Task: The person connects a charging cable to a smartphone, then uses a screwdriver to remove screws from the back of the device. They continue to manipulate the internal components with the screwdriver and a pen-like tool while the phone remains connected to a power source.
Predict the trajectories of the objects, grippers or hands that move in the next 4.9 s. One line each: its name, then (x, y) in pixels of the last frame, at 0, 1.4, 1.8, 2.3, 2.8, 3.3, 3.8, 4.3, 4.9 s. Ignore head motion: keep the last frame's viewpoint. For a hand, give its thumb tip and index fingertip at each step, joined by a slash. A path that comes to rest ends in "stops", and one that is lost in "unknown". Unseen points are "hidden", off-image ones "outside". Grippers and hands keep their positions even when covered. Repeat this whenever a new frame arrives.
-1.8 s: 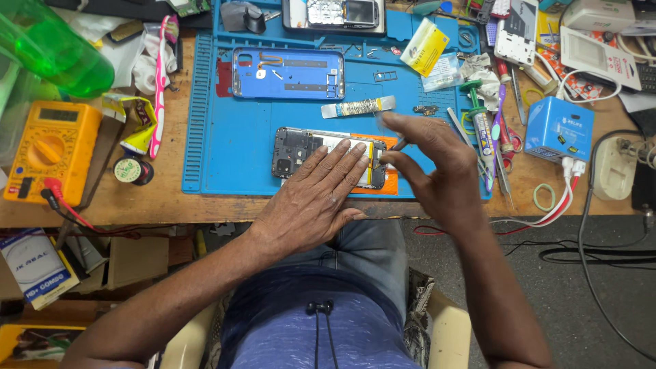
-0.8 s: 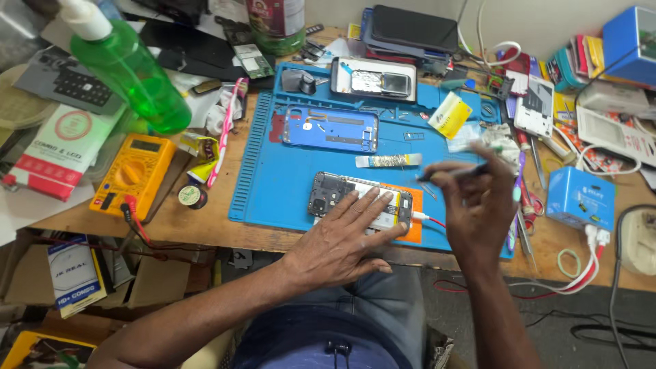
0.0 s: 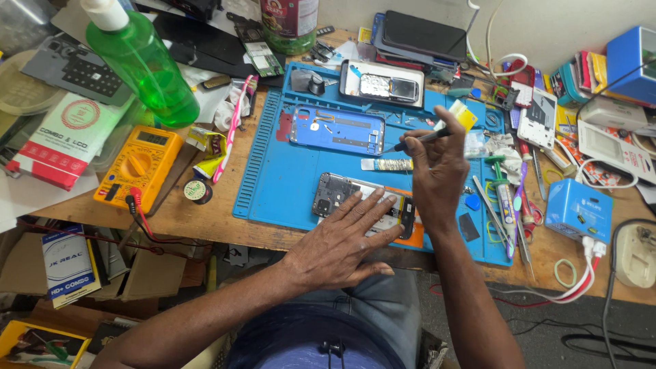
black and silver precision screwdriver: (422, 138) (477, 229) (468, 222) (447, 209) (443, 208) (438, 208) (446, 209) (429, 129) (419, 127)
right hand: (410, 140)/(436, 110) (470, 225)/(520, 225) (458, 220)/(506, 211) (436, 211)/(458, 186) (442, 206)/(463, 178) (430, 214)/(441, 180) (434, 217)/(456, 188) (419, 134)/(451, 104) (410, 127)/(437, 98)

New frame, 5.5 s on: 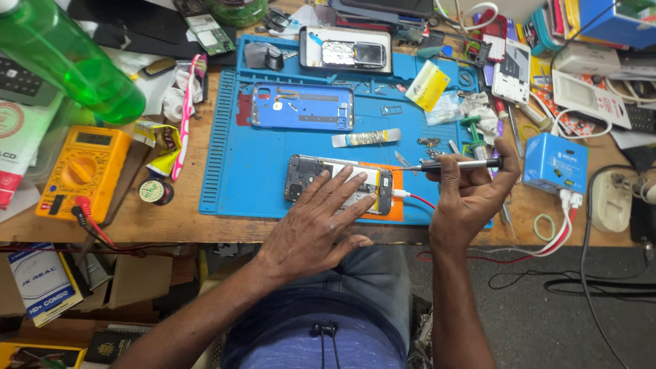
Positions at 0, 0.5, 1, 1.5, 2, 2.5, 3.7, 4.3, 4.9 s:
black and silver precision screwdriver: (453, 166) (440, 172) (442, 173) (442, 174) (441, 172) (440, 173) (403, 154) (405, 163) (404, 164)
right hand: (448, 155)/(495, 141) (428, 167)/(472, 151) (429, 169)/(474, 152) (429, 168)/(474, 152) (430, 167)/(472, 151) (427, 169)/(469, 156) (390, 162)/(405, 123) (390, 165)/(414, 129) (391, 177)/(408, 134)

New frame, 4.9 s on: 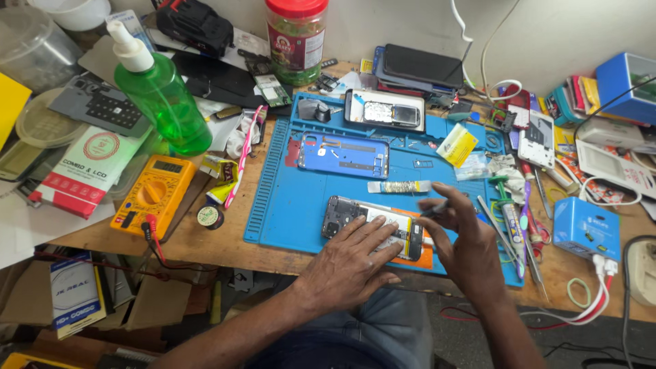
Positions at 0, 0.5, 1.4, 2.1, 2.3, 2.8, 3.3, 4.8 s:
black and silver precision screwdriver: (434, 210) (452, 160) (453, 178) (474, 268) (476, 270) (474, 270) stops
left hand: (396, 282)/(397, 245) (397, 284)/(398, 243) (396, 279)/(397, 241) (395, 276)/(396, 244) (395, 276)/(396, 244) (397, 285)/(413, 249) stops
right hand: (420, 221)/(440, 184) (432, 168)/(473, 130) (441, 182)/(487, 159) (464, 267)/(516, 262) (465, 268)/(517, 262) (463, 268)/(514, 263) (465, 268)/(517, 264) (462, 264)/(511, 257)

